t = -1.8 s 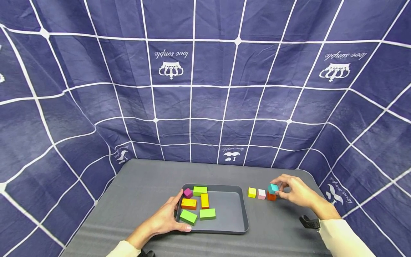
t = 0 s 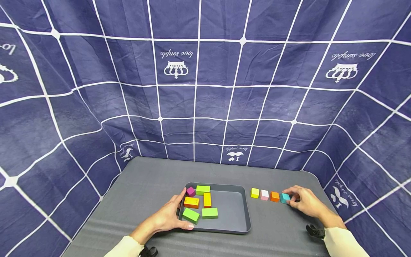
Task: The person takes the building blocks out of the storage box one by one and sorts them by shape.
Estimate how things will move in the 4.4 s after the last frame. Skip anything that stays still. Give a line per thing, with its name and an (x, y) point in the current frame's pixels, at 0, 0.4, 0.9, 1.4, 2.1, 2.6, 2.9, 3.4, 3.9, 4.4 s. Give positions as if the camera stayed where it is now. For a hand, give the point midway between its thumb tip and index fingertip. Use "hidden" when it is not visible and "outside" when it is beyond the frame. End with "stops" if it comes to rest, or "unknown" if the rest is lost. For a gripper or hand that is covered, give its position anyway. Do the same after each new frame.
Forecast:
right hand: (285, 202) (283, 201) (283, 200) (273, 193) (246, 191) (225, 190) (218, 189) (206, 189) (193, 194) (189, 196)

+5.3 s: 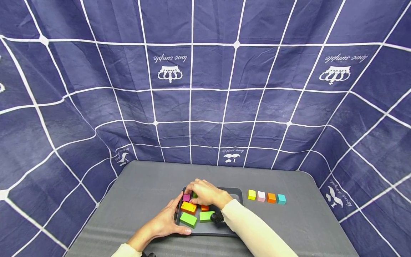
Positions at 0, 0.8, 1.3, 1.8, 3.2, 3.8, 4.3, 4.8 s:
purple cube: (186, 198) (188, 199) (191, 197) (199, 196) (227, 193) (240, 190) (253, 189) (272, 189)
right hand: (185, 202) (184, 203) (187, 199) (195, 198) (224, 195) (238, 192) (253, 192) (272, 191)

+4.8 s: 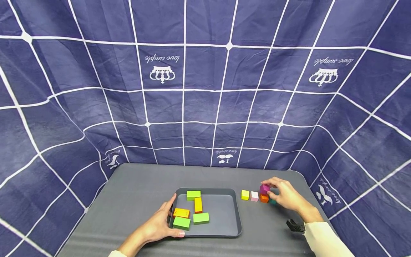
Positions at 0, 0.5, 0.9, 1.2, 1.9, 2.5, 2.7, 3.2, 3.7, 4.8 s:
purple cube: (265, 189) (279, 190) (282, 195) stops
right hand: (265, 191) (279, 193) (283, 198) (282, 201) (281, 201) (273, 194) (268, 194) (252, 196) (234, 199) (204, 216)

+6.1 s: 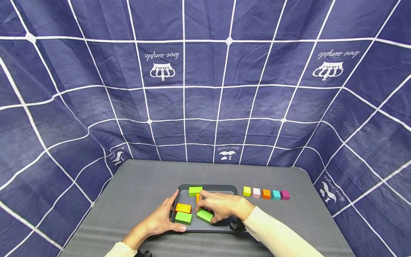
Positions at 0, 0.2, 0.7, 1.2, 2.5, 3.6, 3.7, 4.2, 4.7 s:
green rectangular block: (205, 216) (206, 216) (207, 214) (211, 209) (226, 207) (245, 205) (246, 206) (250, 208) (249, 211)
right hand: (201, 222) (202, 221) (203, 218) (206, 213) (223, 212) (242, 209) (243, 209) (247, 213) (246, 215)

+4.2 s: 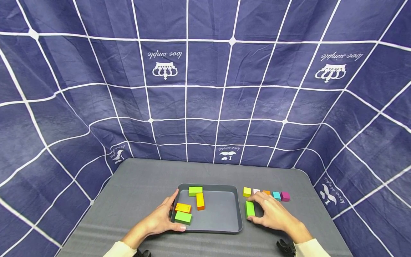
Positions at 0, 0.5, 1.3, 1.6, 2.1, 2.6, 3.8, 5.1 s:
orange rectangular block: (200, 201) (200, 201) (200, 201) (200, 201) (200, 201) (200, 203) (204, 206) (224, 200)
right hand: (247, 213) (246, 216) (238, 209) (229, 208) (205, 205) (196, 208) (198, 209) (220, 203)

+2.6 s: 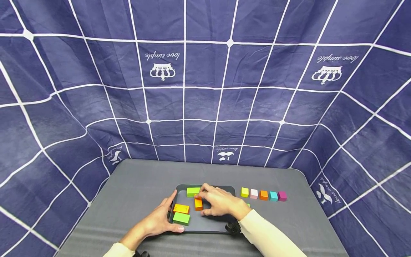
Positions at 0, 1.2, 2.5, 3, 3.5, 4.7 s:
orange rectangular block: (198, 203) (202, 207) (222, 201) (232, 200) (245, 200) (257, 209)
right hand: (195, 209) (197, 210) (218, 204) (229, 202) (242, 202) (254, 211)

